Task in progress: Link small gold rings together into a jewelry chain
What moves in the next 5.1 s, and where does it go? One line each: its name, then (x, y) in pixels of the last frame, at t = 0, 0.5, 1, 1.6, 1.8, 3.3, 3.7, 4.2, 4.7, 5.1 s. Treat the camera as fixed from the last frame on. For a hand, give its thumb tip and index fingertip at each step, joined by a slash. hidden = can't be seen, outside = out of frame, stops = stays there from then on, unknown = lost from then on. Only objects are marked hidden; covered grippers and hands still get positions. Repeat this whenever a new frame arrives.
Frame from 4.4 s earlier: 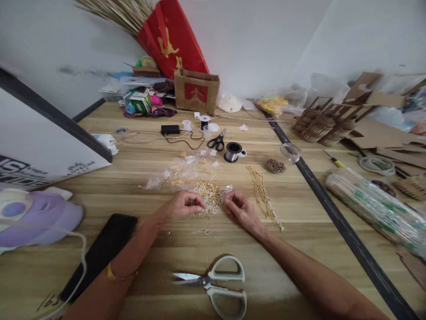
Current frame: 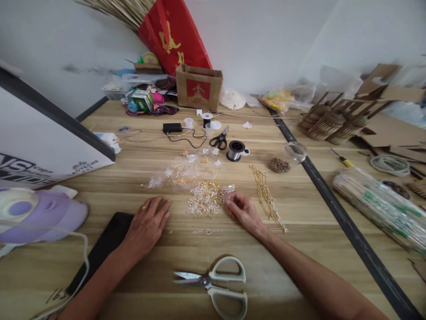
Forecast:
left hand: (167, 212)/(170, 202) (158, 206)/(160, 197) (153, 207)/(156, 208) (165, 269)/(155, 239) (166, 253)/(157, 223) (200, 225)/(192, 197) (186, 203)/(189, 203) stops
right hand: (226, 201)/(228, 205) (226, 202)/(228, 205) (225, 201)/(228, 205) (226, 201)/(228, 205) (225, 201)/(228, 205) (225, 203)/(227, 207) (224, 203)/(227, 206) (230, 196)/(231, 200) (236, 192)/(237, 198) (233, 202)/(234, 207)

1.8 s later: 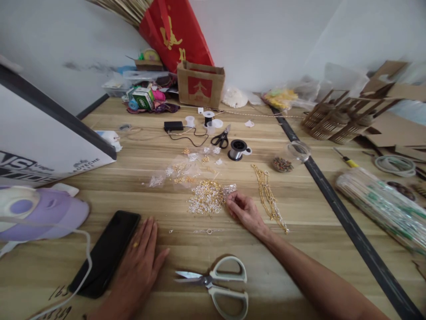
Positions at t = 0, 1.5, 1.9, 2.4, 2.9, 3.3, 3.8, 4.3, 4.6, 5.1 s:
left hand: (167, 251)/(158, 222) (201, 225)/(193, 196) (187, 202)/(190, 202) (190, 201)/(190, 205) (190, 202)/(189, 205) (189, 201)/(190, 205) (189, 202)/(190, 204) (189, 201)/(190, 204) (190, 200)/(191, 203) (194, 209)/(194, 212)
right hand: (227, 201)/(229, 205) (226, 203)/(229, 206) (226, 202)/(228, 206) (232, 196)/(233, 200) (238, 192)/(239, 198) (234, 202)/(235, 207) (222, 233)/(219, 234) (221, 232)/(218, 232) (221, 231)/(218, 232) (220, 228)/(218, 230)

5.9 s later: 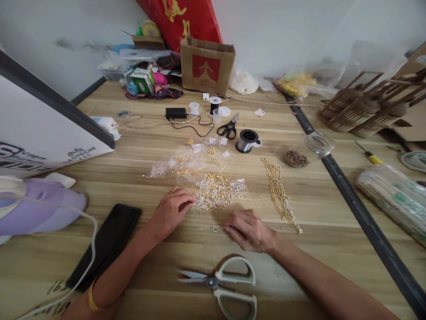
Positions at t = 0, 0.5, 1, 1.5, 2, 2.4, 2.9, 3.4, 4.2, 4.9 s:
left hand: (194, 201)/(196, 204) (195, 200)/(203, 196) (199, 206)/(205, 207) (190, 204)/(195, 204) (183, 214)/(181, 221) (177, 219)/(176, 226) (206, 200)/(206, 205) (209, 198)/(207, 206) (207, 199)/(204, 205) (204, 199)/(204, 204)

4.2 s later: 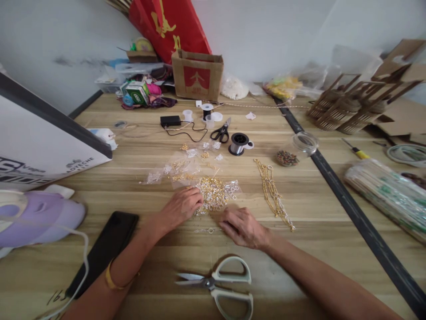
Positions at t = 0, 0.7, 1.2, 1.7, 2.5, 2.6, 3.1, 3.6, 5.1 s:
thin chain with ring clasp: (208, 230) (208, 230) (208, 230) (208, 230) (218, 226) (219, 227) (219, 228) (221, 228) hidden
left hand: (202, 202)/(199, 208) (199, 202)/(200, 207) (201, 203)/(200, 208) (200, 202)/(199, 208) (224, 224)/(224, 227) (224, 224)/(223, 227) (221, 226)/(221, 229) (220, 227)/(224, 227) (219, 224)/(219, 227)
right hand: (221, 224)/(219, 225) (220, 224)/(219, 225) (220, 224)/(219, 225) (218, 233)/(220, 233) (222, 241)/(219, 243) (222, 241)/(218, 243) (222, 245)/(218, 247) (230, 246)/(223, 248) (236, 187)/(237, 192)

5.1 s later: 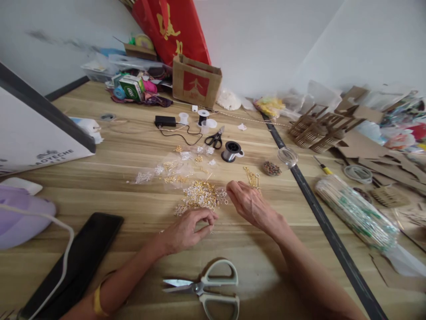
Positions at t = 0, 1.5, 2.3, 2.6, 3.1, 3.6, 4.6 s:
left hand: (212, 227)/(212, 230) (212, 230)/(213, 234) (201, 213)/(202, 216) (201, 213)/(202, 215) (195, 209)/(196, 212) (195, 207)/(196, 213) (193, 204)/(196, 209)
right hand: (230, 192)/(230, 197) (233, 206)/(235, 210) (223, 213)/(223, 215) (220, 218)/(220, 220) (206, 227)/(206, 230) (204, 235)/(200, 235) (204, 233)/(200, 233)

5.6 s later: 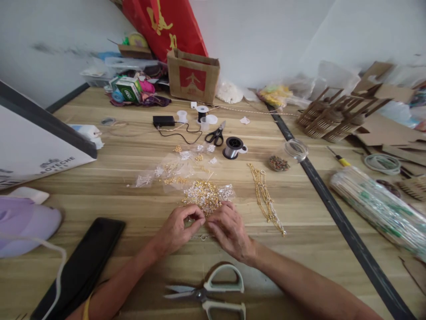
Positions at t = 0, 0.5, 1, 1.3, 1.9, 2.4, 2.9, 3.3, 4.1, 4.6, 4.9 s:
left hand: (204, 219)/(202, 225) (202, 221)/(200, 228) (202, 221)/(200, 228) (202, 222)/(202, 228) (204, 222)/(202, 228) (205, 207)/(204, 210) (203, 202)/(205, 204) (201, 200)/(204, 203) (203, 196)/(204, 201) (203, 196)/(203, 201) (203, 194)/(202, 195)
right hand: (211, 224)/(208, 226) (209, 226)/(206, 226) (210, 226)/(206, 227) (210, 225)/(207, 228) (209, 226)/(207, 227) (210, 226)/(207, 227) (210, 228)/(207, 229) (209, 228)/(206, 230) (208, 232)/(205, 234) (204, 243)/(203, 245) (204, 244)/(203, 245)

